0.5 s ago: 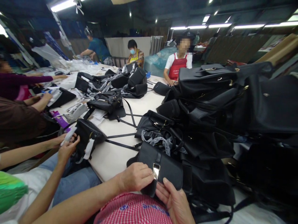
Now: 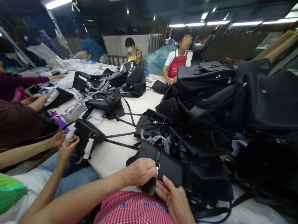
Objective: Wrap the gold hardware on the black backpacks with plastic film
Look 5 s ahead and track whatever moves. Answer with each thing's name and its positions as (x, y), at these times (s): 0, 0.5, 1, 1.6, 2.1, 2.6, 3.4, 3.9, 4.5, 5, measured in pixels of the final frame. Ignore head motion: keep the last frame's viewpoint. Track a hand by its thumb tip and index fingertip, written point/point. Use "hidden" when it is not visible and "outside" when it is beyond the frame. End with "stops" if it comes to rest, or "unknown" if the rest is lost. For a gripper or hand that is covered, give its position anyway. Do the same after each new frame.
left hand: (156, 174)/(153, 175) (158, 177)/(156, 178) (147, 157)/(150, 162) (152, 175)/(150, 176) (148, 171)/(150, 174) (132, 194)/(133, 196) (153, 166)/(154, 160) (152, 183)/(150, 181) (152, 173)/(158, 172) (157, 181)/(157, 182)
right hand: (161, 174)/(160, 172) (163, 175)/(162, 175) (161, 174)/(160, 174) (158, 177)/(155, 176) (155, 177)/(153, 177) (161, 173)/(159, 173) (176, 152)/(173, 147) (164, 161)/(162, 153) (160, 156)/(164, 161) (159, 159)/(157, 164)

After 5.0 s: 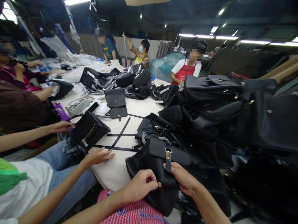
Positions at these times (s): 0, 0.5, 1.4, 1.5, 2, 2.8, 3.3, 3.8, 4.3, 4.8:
black backpack with gold buckle: (157, 176) (157, 175) (155, 167) (157, 167) (152, 174) (149, 174) stops
left hand: (156, 186)/(156, 186) (114, 145)/(115, 145) (180, 172)/(177, 175) (177, 170)/(173, 174) (167, 171)/(168, 182) (159, 175)/(161, 175) (164, 182)/(155, 188) (167, 184)/(158, 190) (160, 180)/(157, 189) (151, 164)/(154, 152)

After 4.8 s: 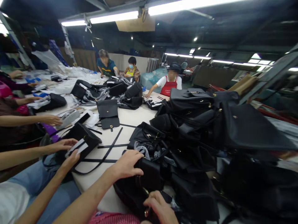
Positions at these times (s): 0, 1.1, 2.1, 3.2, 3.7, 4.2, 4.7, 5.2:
black backpack with gold buckle: (139, 185) (140, 190) (152, 190) (138, 196) (135, 192) (132, 190) (128, 192) (130, 190)
left hand: (142, 173)/(145, 160) (143, 165)/(140, 161) (149, 175)/(139, 173) (138, 167)/(132, 177) (143, 169)/(139, 179) (134, 170)/(136, 168) (117, 194)/(123, 196) (119, 197)/(116, 192)
right hand: (143, 222)/(143, 210) (164, 219)/(158, 210) (170, 195)/(166, 195) (181, 193)/(180, 198) (137, 197)/(135, 196) (133, 181)/(133, 177) (124, 193)/(123, 190) (120, 191)/(118, 194)

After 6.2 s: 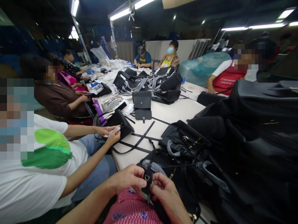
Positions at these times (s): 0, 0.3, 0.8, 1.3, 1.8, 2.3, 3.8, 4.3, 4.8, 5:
black backpack with gold buckle: (165, 184) (165, 185) (165, 185) (165, 184) (165, 183) (165, 184) (168, 187) (164, 185) (179, 190) (183, 196)
left hand: (147, 187)/(149, 186) (146, 191)/(146, 187) (148, 183)/(148, 183) (155, 186)/(150, 181) (156, 189)/(152, 181) (147, 184)/(153, 187) (150, 177)/(147, 182) (152, 165)/(159, 187) (186, 161)/(189, 174) (191, 179)/(188, 180)
right hand: (147, 186)/(150, 184) (146, 185)/(150, 183) (152, 188)/(152, 184) (154, 188)/(151, 177) (153, 185)/(150, 177) (152, 185)/(154, 186) unknown

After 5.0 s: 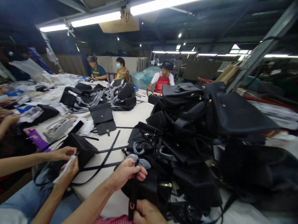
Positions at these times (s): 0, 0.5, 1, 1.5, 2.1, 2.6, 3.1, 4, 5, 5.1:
black backpack with gold buckle: (144, 187) (147, 186) (151, 186) (151, 187) (148, 185) (146, 191) (134, 190) (131, 189) (136, 191) (134, 192)
translucent plastic film sheet: hidden hidden hidden hidden hidden hidden hidden (114, 212) (128, 205) (127, 206)
left hand: (143, 168)/(144, 170) (140, 165)/(138, 174) (143, 169)/(141, 177) (142, 173)/(140, 179) (140, 173)/(139, 178) (134, 177)/(136, 179) (129, 179)/(132, 177) (117, 205)/(118, 199) (125, 209)/(128, 190) (123, 210)/(126, 190)
right hand: (135, 210)/(128, 212) outside unknown

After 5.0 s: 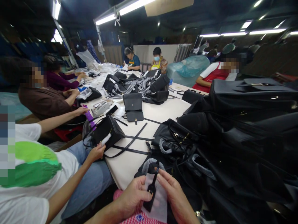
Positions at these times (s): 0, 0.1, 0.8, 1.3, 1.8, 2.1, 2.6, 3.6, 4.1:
black backpack with gold buckle: (165, 190) (164, 190) (161, 186) (162, 186) (164, 186) (164, 184) (164, 187) (158, 188) (160, 189)
translucent plastic film sheet: (156, 199) (154, 199) (143, 193) (147, 196) (146, 194) (147, 193) (144, 197) (142, 193) (140, 194)
left hand: (153, 201)/(157, 184) (151, 201)/(155, 183) (146, 190)/(147, 183) (148, 178)/(145, 190) (150, 184)/(149, 183) (148, 181)/(149, 183) (145, 188)/(144, 187) (138, 192)/(136, 188) (141, 194)/(137, 190)
right hand: (158, 176)/(153, 169) (155, 180)/(152, 171) (150, 178)/(145, 170) (147, 173)/(142, 169) (148, 173)/(145, 172) (157, 181)/(152, 178) (149, 181)/(144, 179) (147, 192)/(146, 189) (143, 182)/(144, 193)

